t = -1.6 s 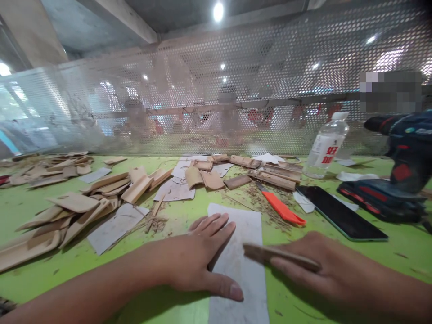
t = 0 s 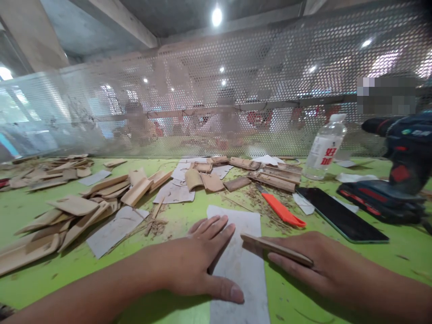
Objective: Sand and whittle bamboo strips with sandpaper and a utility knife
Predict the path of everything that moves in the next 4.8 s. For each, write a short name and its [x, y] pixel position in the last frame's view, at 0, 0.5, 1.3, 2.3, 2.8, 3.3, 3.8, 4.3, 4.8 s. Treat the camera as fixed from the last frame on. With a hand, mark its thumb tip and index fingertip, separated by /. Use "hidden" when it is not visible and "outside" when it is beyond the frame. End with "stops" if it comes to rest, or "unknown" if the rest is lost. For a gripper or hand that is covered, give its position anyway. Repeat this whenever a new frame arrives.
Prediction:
flat bamboo strip: [277, 249] [277, 251] [277, 250] [279, 246] [281, 259] [283, 287] [277, 245] [280, 259] hidden
right hand: [270, 262]/[244, 245] [270, 264]/[243, 245] [270, 266]/[245, 246] [272, 270]/[256, 269] [272, 268]/[267, 279] [272, 276]/[252, 269] [273, 271]/[247, 259] [274, 275]/[247, 264] unknown

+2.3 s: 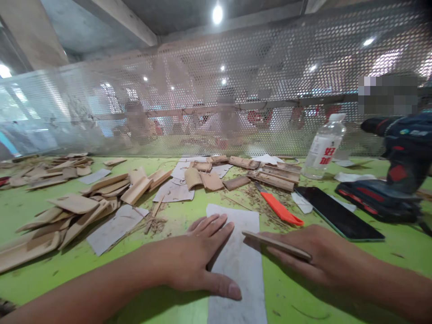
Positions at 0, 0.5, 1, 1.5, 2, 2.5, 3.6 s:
flat bamboo strip: [277, 245] [278, 258] [280, 286] [275, 244] [277, 258] hidden [277, 259]
right hand: [269, 268]/[254, 268] [270, 267]/[265, 278] [269, 275]/[250, 268] [271, 270]/[245, 258] [271, 273]/[245, 263] unknown

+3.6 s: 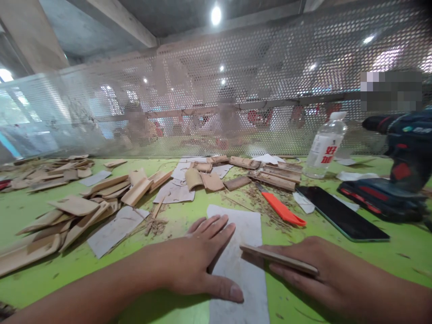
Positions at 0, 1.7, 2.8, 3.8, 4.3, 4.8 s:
flat bamboo strip: [279, 259] [280, 263] [282, 262] [286, 231] [289, 216] [292, 211]
white sandpaper sheet: [239, 265] [239, 265] [239, 265] [237, 266] [206, 236] [182, 212]
right hand: [270, 269]/[246, 263] [274, 272]/[250, 264] [274, 269]/[250, 256] [279, 231]/[258, 216] [282, 216]/[262, 208] [286, 209]/[265, 200]

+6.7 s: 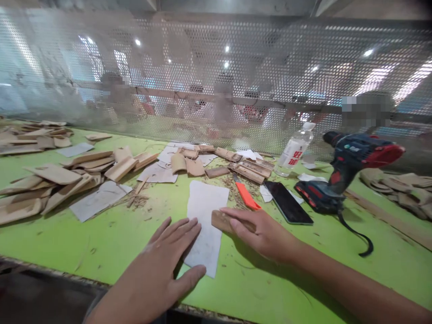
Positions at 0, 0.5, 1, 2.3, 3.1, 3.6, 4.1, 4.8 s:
flat bamboo strip: [232, 223] [233, 224] [228, 234] [222, 236] [231, 218] [222, 236] [224, 224] [217, 227]
left hand: [201, 268]/[202, 226] [211, 250]/[214, 197] [204, 251]/[212, 200] [201, 260]/[210, 199] [202, 260]/[210, 199] [202, 264]/[210, 201] [201, 264]/[211, 204] [199, 268]/[210, 201]
right hand: [229, 224]/[217, 211] [228, 229]/[215, 214] [225, 226]/[210, 218] [224, 229]/[210, 217] [232, 215]/[222, 210] [218, 230]/[217, 226] [221, 224]/[219, 226] [219, 233]/[210, 226]

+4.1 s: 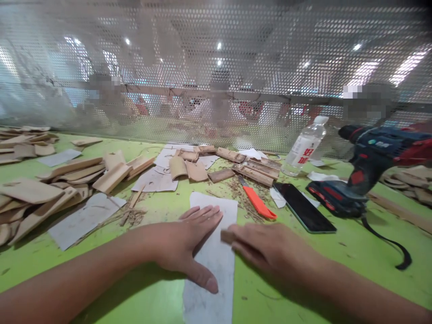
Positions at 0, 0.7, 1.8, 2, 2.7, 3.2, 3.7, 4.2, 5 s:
flat bamboo strip: [238, 240] [230, 245] [231, 237] [224, 261] [240, 234] [233, 214] [241, 224] [237, 221] [223, 256]
left hand: [218, 302]/[219, 214] [215, 308]/[217, 211] [203, 297]/[205, 210] [202, 296]/[207, 212] [204, 290]/[208, 212] unknown
right hand: [236, 243]/[231, 242] [234, 254]/[221, 245] [233, 249]/[222, 247] [232, 255]/[219, 252] [232, 218]/[222, 217] [231, 208]/[230, 205] [245, 236]/[220, 228] [238, 243]/[212, 233] [234, 253]/[208, 239]

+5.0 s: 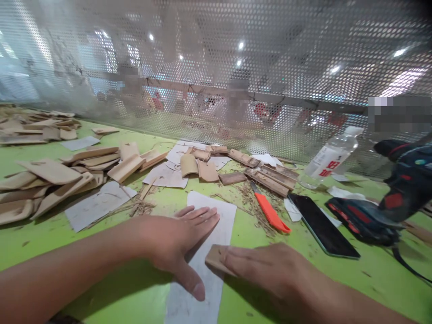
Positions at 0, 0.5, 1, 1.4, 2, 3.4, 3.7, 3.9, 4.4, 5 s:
flat bamboo strip: [231, 264] [222, 251] [224, 237] [216, 257] [232, 224] [236, 273] [220, 260] [217, 265] [225, 252] [223, 245]
left hand: [205, 305]/[217, 216] [205, 303]/[216, 215] [205, 304]/[216, 210] [204, 305]/[213, 210] [202, 311]/[216, 211] [194, 317]/[214, 209] [194, 303]/[210, 206] [191, 306]/[211, 207] [193, 310]/[213, 208] [193, 315]/[213, 209]
right hand: [242, 262]/[217, 243] [249, 259]/[214, 239] [243, 262]/[216, 245] [240, 266]/[217, 252] [242, 251]/[219, 242] [238, 265]/[211, 261] [245, 260]/[216, 244] [249, 271]/[215, 255] [240, 259]/[213, 248] [247, 257]/[218, 247]

